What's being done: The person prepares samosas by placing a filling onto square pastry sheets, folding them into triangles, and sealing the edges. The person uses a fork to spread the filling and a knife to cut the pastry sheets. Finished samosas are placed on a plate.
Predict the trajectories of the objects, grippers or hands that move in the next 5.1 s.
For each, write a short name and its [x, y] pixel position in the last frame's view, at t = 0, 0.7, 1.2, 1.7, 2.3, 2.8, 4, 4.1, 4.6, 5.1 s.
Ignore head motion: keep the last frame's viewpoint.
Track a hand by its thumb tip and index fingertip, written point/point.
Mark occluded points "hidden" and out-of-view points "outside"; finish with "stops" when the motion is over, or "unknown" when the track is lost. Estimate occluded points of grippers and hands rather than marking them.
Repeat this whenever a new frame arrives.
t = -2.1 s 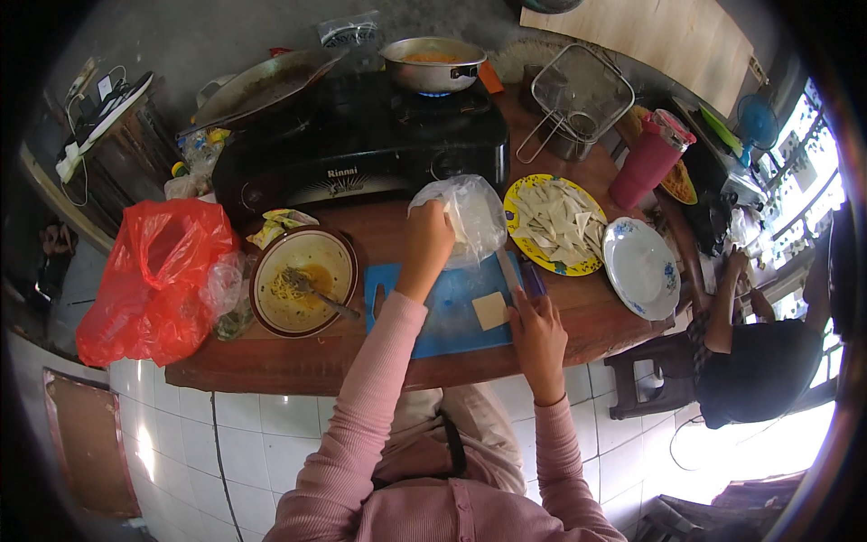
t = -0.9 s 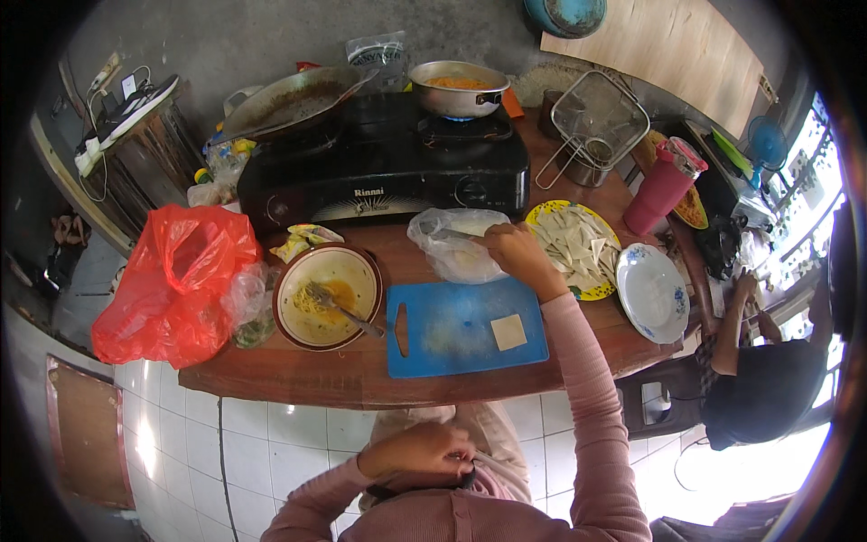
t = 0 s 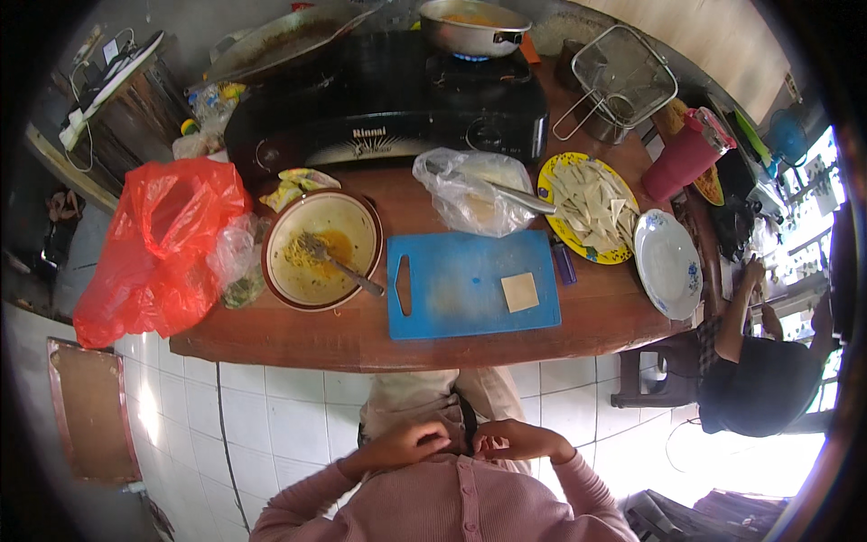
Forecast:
square pastry sheet: [520, 291] [520, 291] [520, 291] [520, 291] [514, 295] [442, 379] [261, 309] [259, 309] [265, 315] [262, 324]
metal fork: [341, 266] [341, 266] [341, 266] [341, 266] [341, 266] [341, 266] [328, 217] [335, 212] [338, 219] [338, 226]
left hand: [446, 448]/[442, 447] [408, 444]/[405, 444] [374, 477]/[381, 476] [386, 453]/[389, 450] [456, 444]/[462, 441] [450, 387]/[460, 375] [247, 315]/[271, 304] [247, 316]/[271, 304] [252, 316]/[269, 305] [253, 318]/[260, 311]
right hand: [480, 458]/[475, 451] [489, 444]/[484, 439] [523, 478]/[512, 477] [528, 448]/[521, 445] [525, 281]/[534, 277] [453, 361]/[448, 358] [355, 198]/[349, 196] [360, 195]/[354, 195] [361, 195]/[359, 198] [363, 201]/[361, 206]

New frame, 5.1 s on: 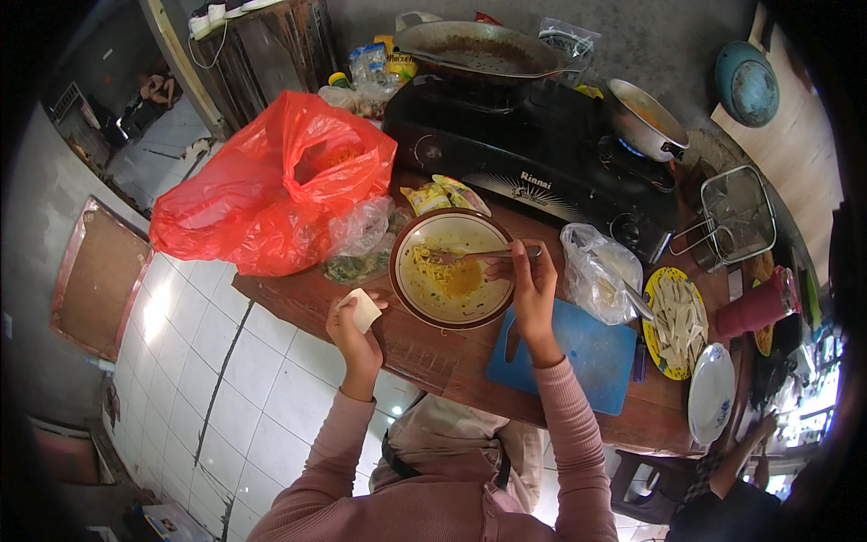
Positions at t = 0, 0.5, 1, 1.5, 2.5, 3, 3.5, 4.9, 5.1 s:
square pastry sheet: [362, 310] [364, 312] [364, 307] [425, 267] [453, 287] [462, 292] [470, 294] [469, 313] [463, 309]
metal fork: [484, 255] [493, 252] [519, 249] [539, 253] [504, 251] [525, 252] [564, 274] [544, 310] [546, 301]
left hand: [351, 299]/[360, 295] [350, 299]/[357, 297] [356, 295]/[371, 276] [392, 246]/[428, 233] [429, 263]/[467, 256] [438, 267]/[476, 260] [444, 269]/[483, 260] [454, 290]/[485, 276] [446, 287]/[477, 275]
right hand: [519, 245]/[510, 246] [546, 245]/[530, 247] [583, 246]/[564, 243] [619, 243]/[594, 241] [513, 220]/[522, 224] [550, 225]/[548, 226] [634, 266]/[616, 262] [623, 296]/[600, 296] [624, 290]/[599, 290]

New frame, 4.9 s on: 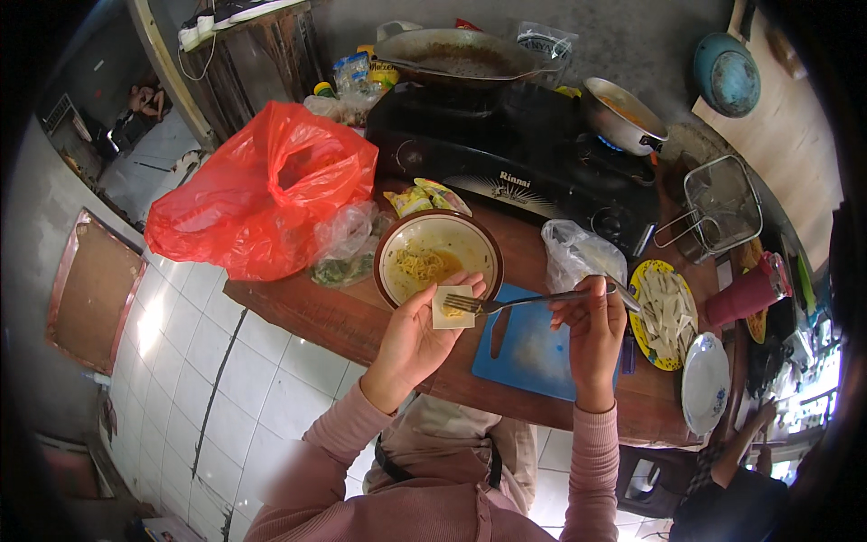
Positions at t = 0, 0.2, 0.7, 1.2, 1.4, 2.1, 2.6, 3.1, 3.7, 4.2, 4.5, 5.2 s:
square pastry sheet: [454, 308] [447, 304] [401, 356] [416, 373] [421, 373] [397, 355] [389, 287] [373, 296] [369, 298] [379, 289] [399, 283] [408, 287]
metal fork: [526, 299] [526, 290] [476, 229] [462, 225] [459, 228] [467, 232] [496, 227] [483, 252] [476, 259] [488, 246] [484, 256] [492, 271]
left hand: [435, 283]/[466, 269] [428, 281]/[458, 268] [376, 339]/[405, 332] [393, 361]/[416, 357] [398, 363]/[420, 360] [372, 347]/[397, 338] [359, 285]/[380, 274] [346, 295]/[367, 282] [342, 298]/[363, 283] [350, 286]/[370, 273] [369, 278]/[392, 267] [378, 282]/[402, 268]
right hand: [603, 282]/[581, 283] [603, 276]/[579, 278] [518, 228]/[511, 226] [505, 209]/[499, 210] [499, 209]/[492, 211] [507, 214]/[502, 217] [561, 207]/[544, 210] [523, 229]/[516, 232] [522, 234]/[509, 240] [564, 223]/[542, 226] [553, 234]/[530, 238] [565, 247]/[544, 250]

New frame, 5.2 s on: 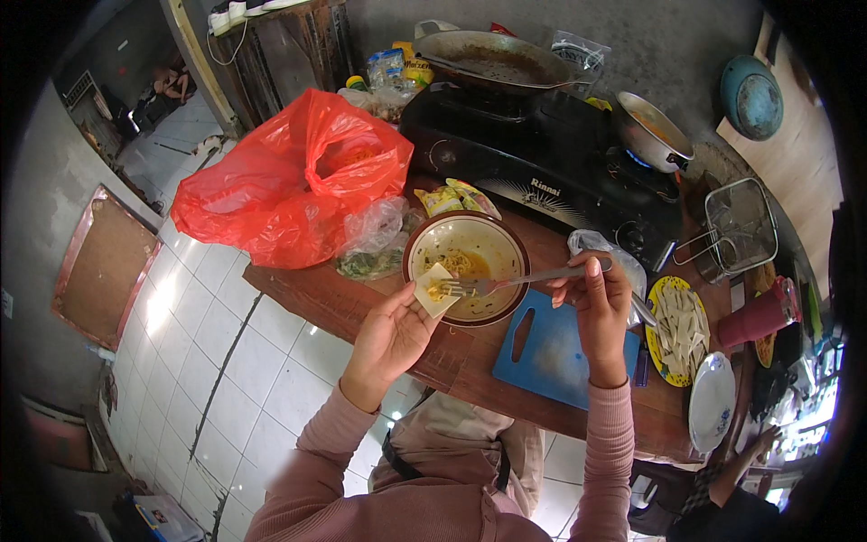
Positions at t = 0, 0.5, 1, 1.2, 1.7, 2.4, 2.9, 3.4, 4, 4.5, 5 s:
square pastry sheet: [436, 290] [444, 294] [421, 295] [398, 300] [506, 323] [617, 365] stops
metal fork: [523, 279] [526, 285] [531, 260] [505, 273] [473, 300] stops
left hand: [407, 283]/[431, 271] [414, 286]/[438, 273] [392, 290]/[414, 279] [369, 297]/[391, 285] [477, 309]/[507, 301] [616, 343]/[620, 356] [608, 343]/[613, 356] [608, 347]/[612, 359] [606, 347]/[612, 357] [607, 349]/[614, 360] [606, 374]/[617, 359]
right hand: [595, 261]/[574, 262] [601, 267]/[578, 266] [588, 253]/[572, 255] [538, 274]/[533, 272] [500, 359]/[509, 324] [678, 428]/[703, 423] [677, 422]/[701, 416] [599, 397]/[630, 358] [599, 413]/[628, 378] [593, 426]/[624, 391] [689, 418]/[703, 416]

